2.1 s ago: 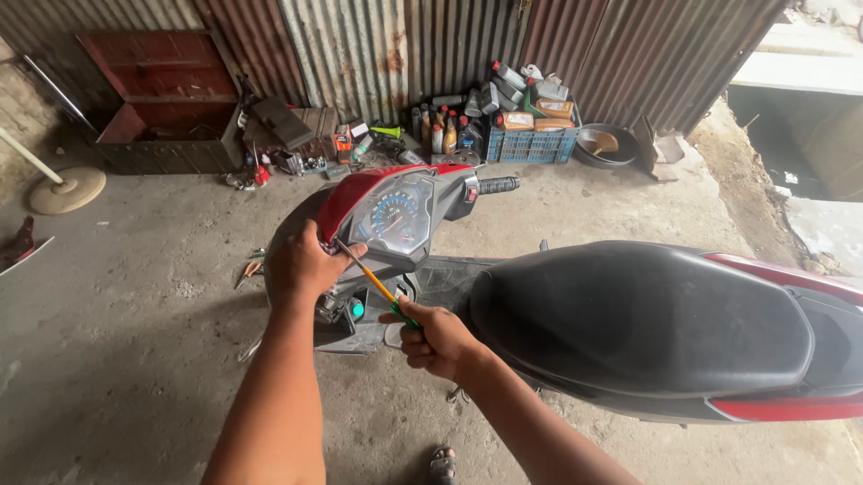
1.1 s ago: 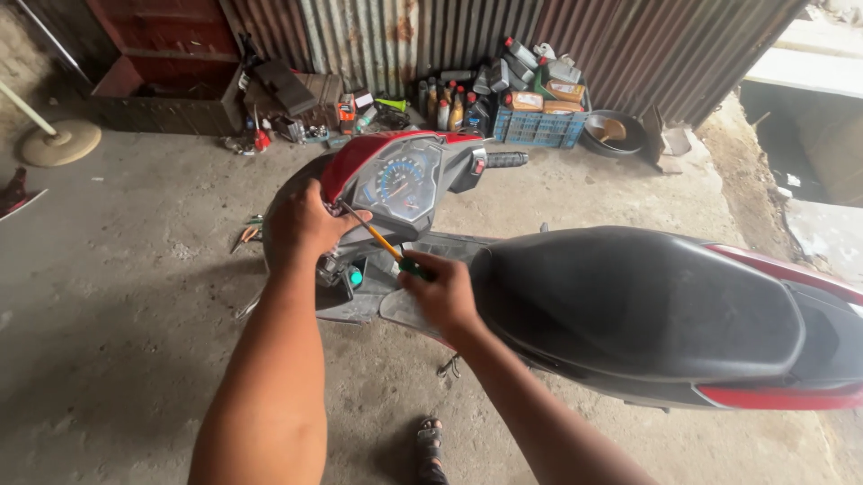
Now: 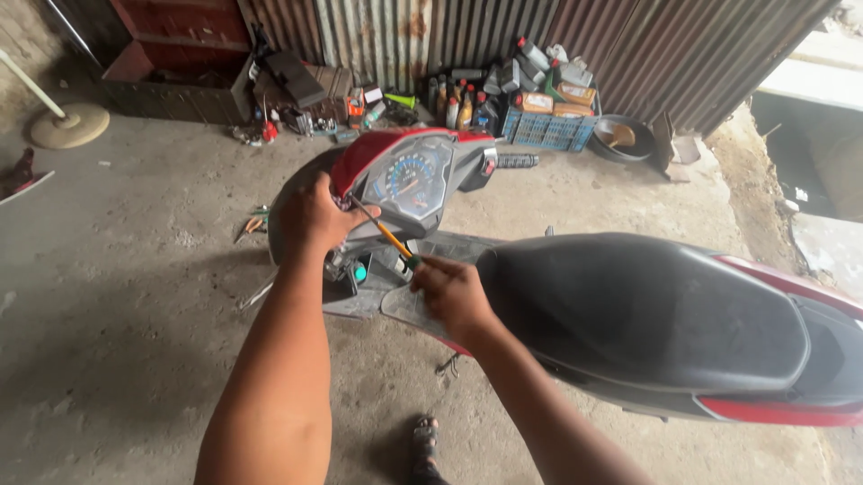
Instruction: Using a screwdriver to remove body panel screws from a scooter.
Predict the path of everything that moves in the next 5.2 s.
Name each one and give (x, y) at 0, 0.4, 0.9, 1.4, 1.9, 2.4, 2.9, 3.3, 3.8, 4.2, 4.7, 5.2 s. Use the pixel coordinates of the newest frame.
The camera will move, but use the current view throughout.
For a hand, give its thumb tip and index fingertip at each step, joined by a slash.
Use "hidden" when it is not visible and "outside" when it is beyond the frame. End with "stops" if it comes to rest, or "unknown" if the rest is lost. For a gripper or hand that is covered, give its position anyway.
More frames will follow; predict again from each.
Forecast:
left hand: (379, 214)/(328, 191) (377, 217)/(331, 199) (346, 193)/(330, 198) (335, 196)/(327, 200) (334, 199)/(324, 202) (333, 197)/(323, 200) (336, 194)/(321, 200) stops
right hand: (424, 267)/(413, 261) (418, 275)/(413, 250) (430, 254)/(411, 255) (418, 270)/(417, 245) (416, 263)/(401, 263) (415, 260)/(405, 265) (415, 264)/(414, 250) (417, 262)/(415, 253) (416, 254)/(403, 264) (415, 257)/(406, 262) (411, 258)/(414, 243) (414, 252)/(405, 254)

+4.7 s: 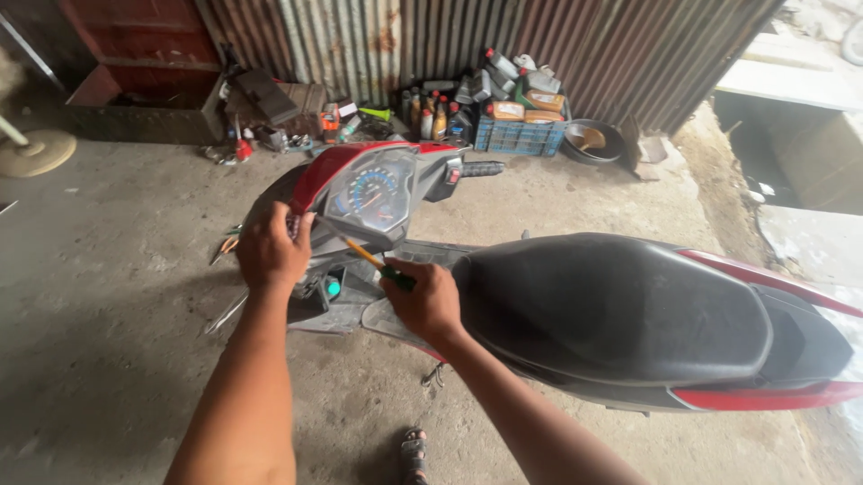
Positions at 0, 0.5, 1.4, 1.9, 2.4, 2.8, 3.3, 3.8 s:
green-handled screwdriver with orange shaft: (367, 256) (362, 255) (362, 258) (375, 264) (375, 267) (402, 303) (453, 380) (454, 371)
left hand: (312, 214)/(289, 217) (309, 216)/(287, 219) (314, 217)/(292, 216) (318, 226)/(326, 205) (315, 224)/(320, 206) (308, 223)/(318, 207) (313, 227)/(308, 211) (317, 210)/(308, 210)
right hand: (381, 278)/(384, 261) (385, 271)/(377, 273) (387, 271)/(377, 282) (366, 254)/(363, 273) (363, 257)/(369, 261) (408, 300)/(412, 294) (446, 386)/(454, 381) (441, 366)/(444, 370)

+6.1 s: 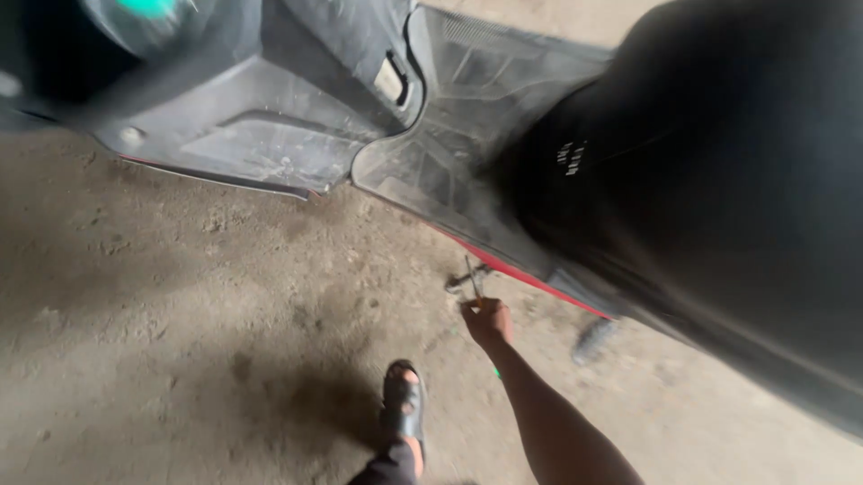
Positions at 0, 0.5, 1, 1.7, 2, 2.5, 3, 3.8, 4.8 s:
green-handled screwdriver with orange shaft: (484, 319) (479, 303) (447, 321) (400, 276) (381, 258) (380, 242) (389, 236) (399, 232) (403, 229)
red and black scooter handlebar with speedometer: hidden hidden outside (280, 180) (268, 244) (257, 249) stops
right hand: (464, 304)/(466, 304) (464, 299)/(469, 293) (429, 312)/(428, 319) (405, 299)/(396, 290) (381, 282)/(376, 262) (389, 268)/(383, 244) (399, 250)/(385, 236) (413, 230)/(388, 238) (417, 230)/(393, 238)

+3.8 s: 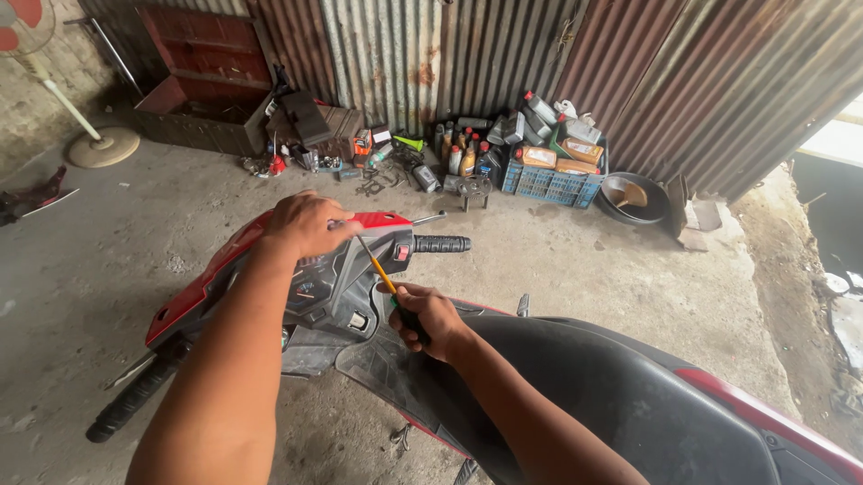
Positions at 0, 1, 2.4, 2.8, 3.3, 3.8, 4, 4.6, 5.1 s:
left hand: (352, 236)/(347, 216) (365, 247)/(342, 223) (359, 246)/(342, 214) (361, 244)/(343, 214) (360, 244)/(342, 211) (360, 243)/(338, 216) (360, 244)/(338, 216) (359, 242)/(342, 213) (362, 237)/(341, 206)
right hand: (402, 288)/(379, 290) (406, 288)/(384, 290) (396, 284)/(378, 286) (404, 279)/(380, 284) (404, 286)/(394, 283) (403, 281)/(393, 294) (394, 290)/(396, 295) (407, 283)/(395, 295) (408, 277)/(397, 286)

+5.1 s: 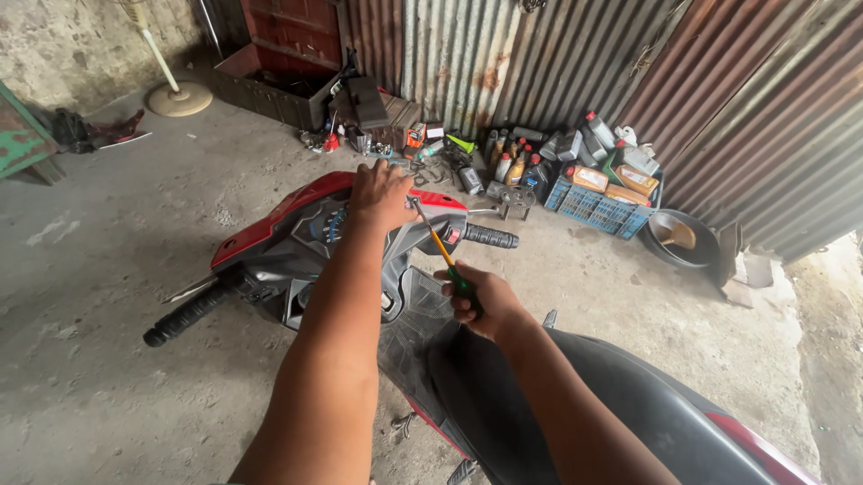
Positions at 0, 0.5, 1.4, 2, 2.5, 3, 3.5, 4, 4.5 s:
left hand: (417, 220)/(403, 187) (414, 221)/(407, 187) (399, 194)/(412, 179) (401, 196)/(413, 180) (395, 198)/(408, 180) (399, 200)/(410, 181) (399, 200)/(410, 180) (404, 201)/(414, 183) (413, 206)/(420, 197)
right hand: (458, 264)/(444, 271) (450, 258)/(437, 270) (443, 259)/(450, 262) (439, 252)/(427, 268) (431, 248)/(432, 263) (433, 238)/(431, 259) (433, 242)/(430, 258) (427, 247)/(427, 257) (434, 252)/(434, 260)

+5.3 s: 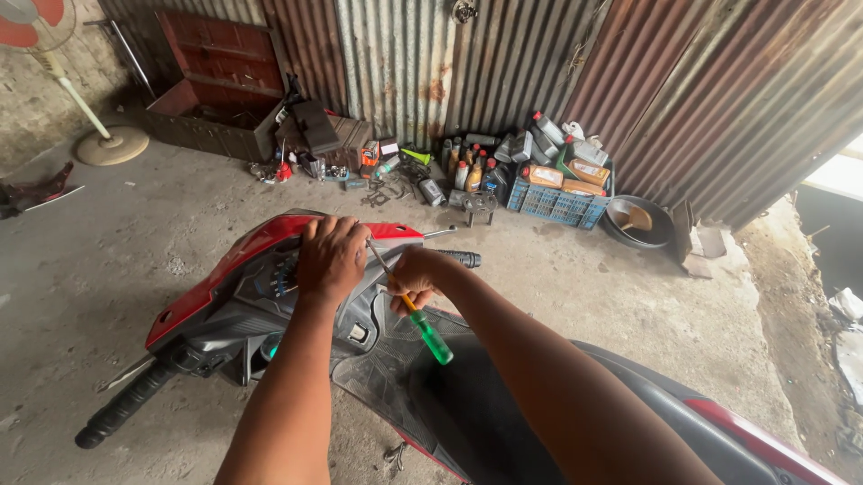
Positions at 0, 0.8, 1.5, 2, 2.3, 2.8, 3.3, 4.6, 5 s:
green-handled screwdriver with orange shaft: (407, 302) (410, 301) (414, 298) (416, 297) (408, 306) (479, 383) (449, 401) (413, 400) (404, 365)
left hand: (361, 245)/(363, 234) (360, 245)/(366, 234) (364, 248)/(369, 237) (363, 249)/(368, 238) (361, 252)/(366, 239) (359, 251)/(359, 247) (339, 238)/(344, 237) (377, 399)/(382, 398) (384, 373)/(381, 371)
right hand: (387, 290)/(391, 295) (388, 292)/(394, 294) (387, 285)/(392, 289) (387, 288)/(393, 288) (380, 289)/(388, 288) (447, 369)/(453, 365) (423, 375)/(425, 378) (399, 365)/(402, 372) (382, 337)/(387, 345)

